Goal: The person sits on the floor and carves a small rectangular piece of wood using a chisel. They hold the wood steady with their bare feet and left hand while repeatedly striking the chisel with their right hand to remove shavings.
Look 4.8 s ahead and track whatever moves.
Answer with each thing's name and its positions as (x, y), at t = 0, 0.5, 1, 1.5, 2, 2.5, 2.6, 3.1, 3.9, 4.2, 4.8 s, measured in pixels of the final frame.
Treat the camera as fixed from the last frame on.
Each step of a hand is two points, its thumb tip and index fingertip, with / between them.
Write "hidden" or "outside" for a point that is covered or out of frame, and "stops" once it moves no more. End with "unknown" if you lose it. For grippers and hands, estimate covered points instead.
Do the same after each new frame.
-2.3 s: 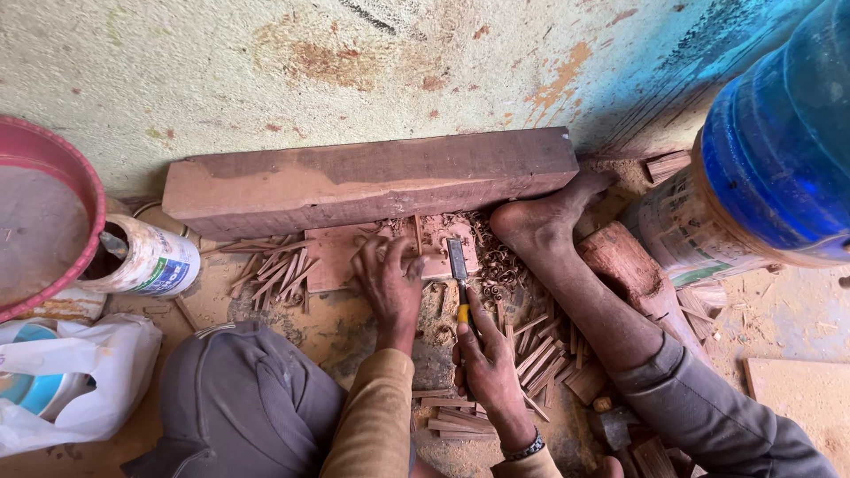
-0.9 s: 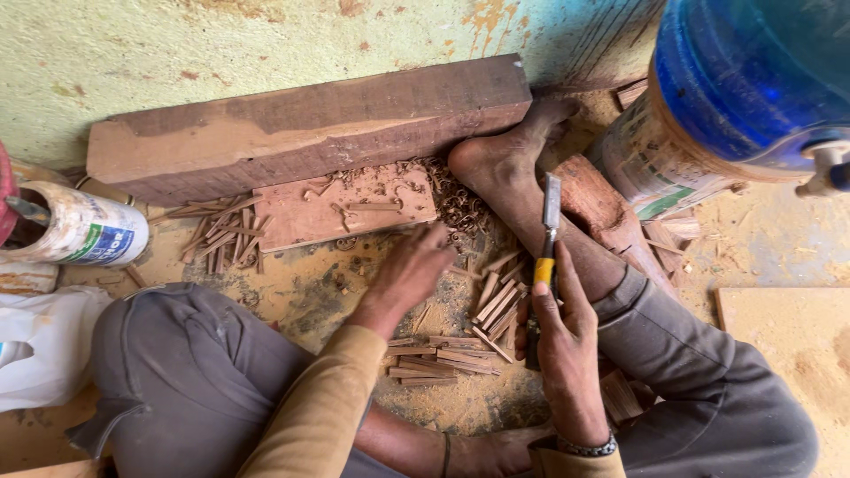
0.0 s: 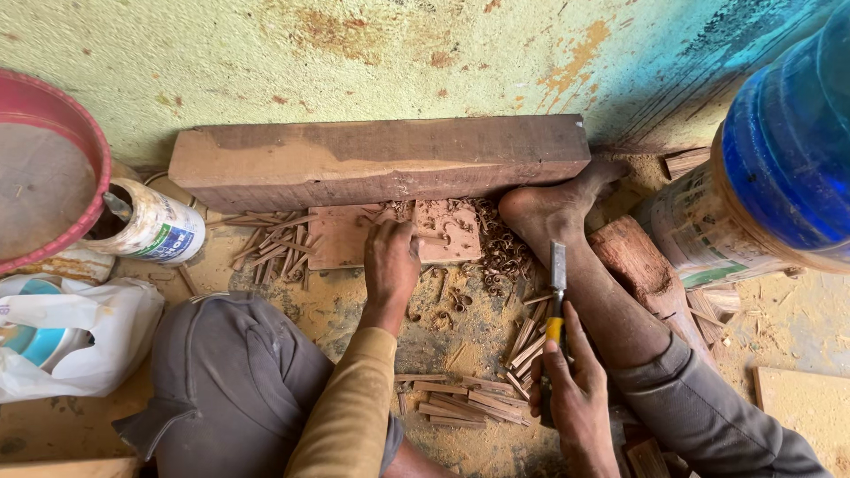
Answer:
chisel with yellow and black handle: (555, 323) (451, 307) (427, 286) (421, 270) (469, 286) (463, 301) (456, 300) (435, 306) (427, 274) (423, 259) (477, 307)
left hand: (416, 237)/(413, 229) (423, 249)/(397, 217) (416, 250)/(384, 208) (420, 234)/(384, 209) (421, 249)/(394, 210) (424, 246)/(408, 234) (425, 249)/(403, 228) (424, 252)/(393, 214) (429, 241)/(387, 213) (428, 241)/(388, 213) (423, 240)/(414, 234)
right hand: (549, 338)/(568, 306) (447, 347)/(465, 295) (429, 311)/(436, 283) (424, 290)/(433, 260) (469, 302)/(484, 269) (460, 320)/(477, 286) (455, 323)/(468, 288) (435, 331)/(451, 298) (432, 290)/(434, 269) (426, 283)/(431, 255) (471, 326)/(492, 292)

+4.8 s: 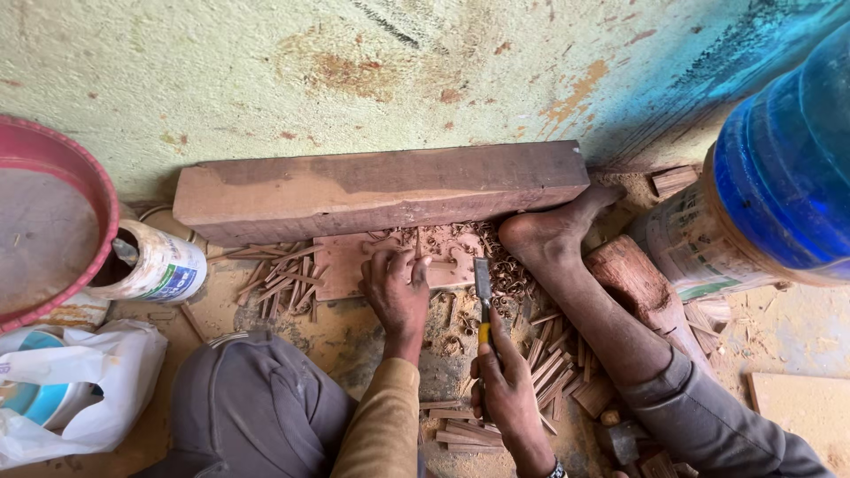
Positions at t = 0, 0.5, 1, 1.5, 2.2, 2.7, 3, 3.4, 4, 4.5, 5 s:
chisel with yellow and black handle: (485, 328) (458, 326) (438, 316) (423, 292) (494, 342) (492, 332) (490, 334) (470, 329) (444, 324) (438, 315) (434, 309)
small wooden stick: (418, 246) (418, 246) (422, 244) (418, 237) (399, 247) (414, 261) (413, 254) (421, 250) (419, 243) stops
left hand: (423, 262)/(413, 257) (429, 273)/(391, 243) (421, 282)/(382, 235) (416, 255)/(381, 230) (398, 237)/(394, 232) (408, 237)/(398, 242) (401, 235)/(394, 236) (436, 287)/(393, 240) (416, 277)/(393, 242) (418, 279)/(388, 242) (415, 278)/(384, 235)
right hand: (482, 347)/(497, 312) (460, 351)/(469, 312) (441, 332)/(440, 304) (429, 296)/(430, 264) (493, 361)/(504, 328) (492, 352)/(502, 319) (490, 352)/(497, 321) (471, 355)/(483, 317) (448, 347)/(454, 306) (441, 329)/(443, 298) (435, 323)/(439, 288)

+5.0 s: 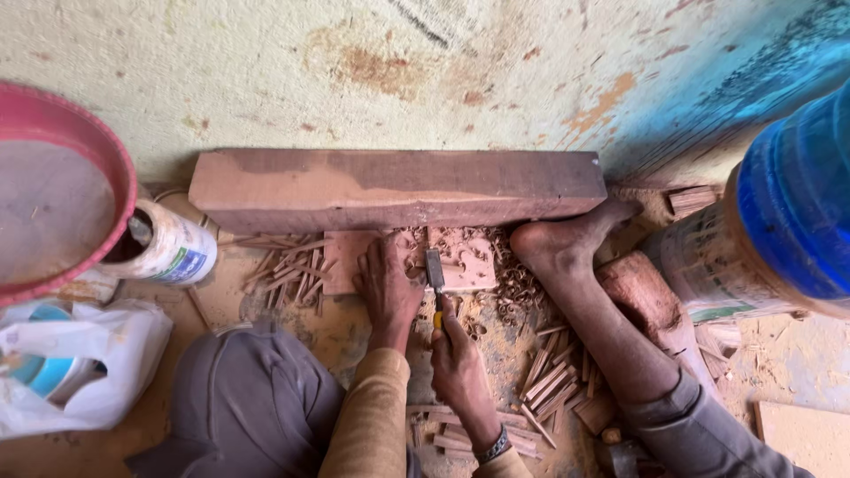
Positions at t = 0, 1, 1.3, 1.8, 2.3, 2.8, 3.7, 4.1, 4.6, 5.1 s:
chisel with yellow and black handle: (440, 311) (443, 311) (441, 310) (454, 327) (441, 311) (478, 304) (450, 325) (442, 317) (439, 312) (435, 318)
left hand: (423, 278)/(396, 231) (429, 280)/(388, 233) (425, 278)/(392, 232) (432, 277)/(394, 231) (424, 279)/(394, 233) (424, 272)/(420, 248) (427, 275)/(398, 234) (428, 277)/(392, 230) stops
right hand: (439, 325)/(446, 290) (443, 318)/(448, 284) (444, 315)/(448, 280) (457, 341)/(458, 316) (445, 320)/(446, 289) (476, 323)/(484, 292) (450, 340)/(456, 306) (446, 335)/(451, 302) (439, 318)/(447, 287) (436, 317)/(443, 281)

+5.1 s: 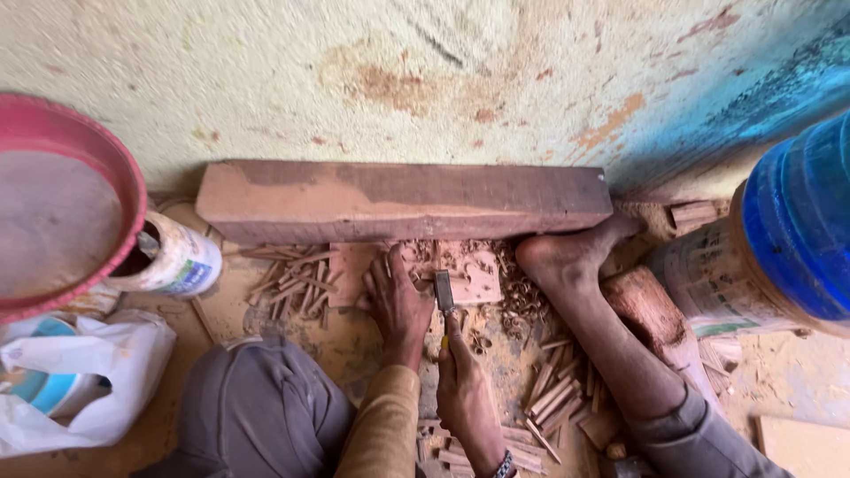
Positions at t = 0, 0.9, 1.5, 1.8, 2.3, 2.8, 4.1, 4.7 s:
chisel with yellow and black handle: (446, 335) (447, 333) (447, 315) (446, 322) (448, 325) (451, 305) (543, 368) (526, 369)
small wooden stick: (437, 256) (440, 258) (442, 257) (440, 257) (441, 252) (439, 258) (438, 282) (436, 270)
left hand: (435, 291)/(395, 247) (437, 293)/(396, 249) (427, 292)/(397, 249) (439, 276)/(399, 253) (440, 287)/(396, 248) (428, 283)/(404, 247) (428, 259)/(432, 246) (428, 254)/(433, 253)
right hand: (447, 333)/(453, 297) (449, 344)/(451, 314) (450, 334)/(457, 300) (446, 329)/(453, 296) (449, 337)/(454, 301) (453, 318)/(458, 285) (541, 384)/(552, 344) (523, 382)/(531, 344)

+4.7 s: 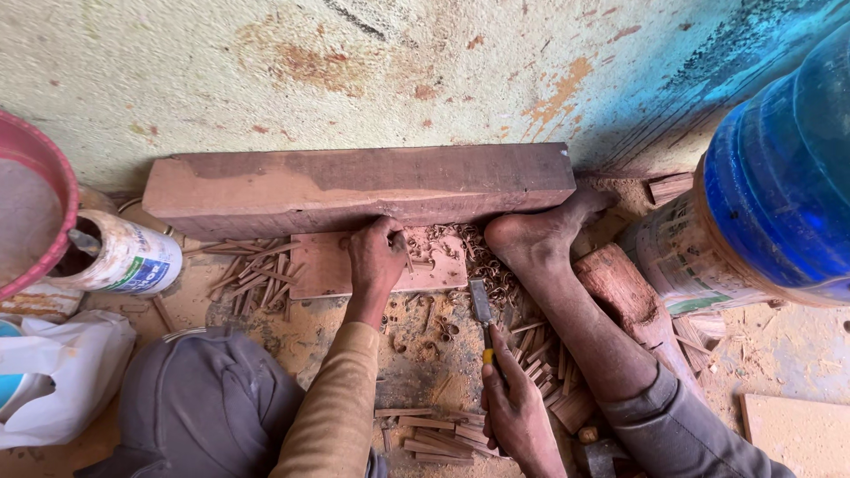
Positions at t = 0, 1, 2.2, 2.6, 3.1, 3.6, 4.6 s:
chisel with yellow and black handle: (489, 351) (425, 308) (428, 294) (510, 367) (497, 359) (490, 358) (487, 358)
small wooden stick: (406, 255) (411, 243) (410, 247) (381, 246) (373, 255) (356, 258) hidden
left hand: (398, 238)/(402, 237) (414, 276)/(367, 234) (418, 270)/(364, 232) (384, 240)/(381, 224) (351, 234)/(365, 213) (346, 244)/(353, 217) (213, 208)/(208, 194)
right hand: (484, 363)/(496, 325) (426, 331)/(435, 296) (430, 311)/(440, 278) (512, 386)/(520, 350) (497, 377)/(503, 342) (490, 374)/(500, 346) (489, 376)/(503, 349)

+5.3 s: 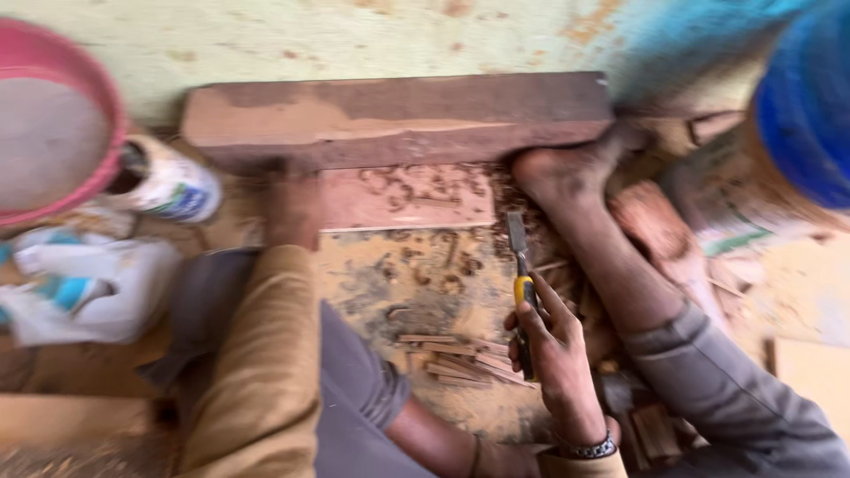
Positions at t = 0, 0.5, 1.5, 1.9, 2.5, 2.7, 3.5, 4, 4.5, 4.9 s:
chisel with yellow and black handle: (525, 285) (718, 309) (736, 314) (691, 301) (648, 297) (635, 297) (564, 294) (512, 294) (486, 298) (451, 281)
small wooden stick: hidden hidden (506, 276) (479, 297) (488, 262) (460, 210) (433, 194) stops
bunch of wooden sticks: (462, 360) (462, 360) (478, 312) stops
left hand: (314, 195)/(314, 178) (428, 304)/(433, 286) (479, 291)/(508, 274) (491, 276)/(515, 232) (488, 235)/(490, 223) (442, 201)/(442, 187) (446, 224)/(412, 184) (434, 206)/(426, 207) (445, 222)/(407, 198) (431, 220)/(398, 184)
right hand: (523, 306)/(533, 275) (687, 330)/(700, 301) (718, 332)/(715, 304) (676, 321)/(671, 296) (634, 317)/(630, 293) (623, 316)/(618, 298) (549, 316)/(553, 296) (501, 321)/(521, 293) (488, 325)/(498, 292) (456, 305)/(469, 273)

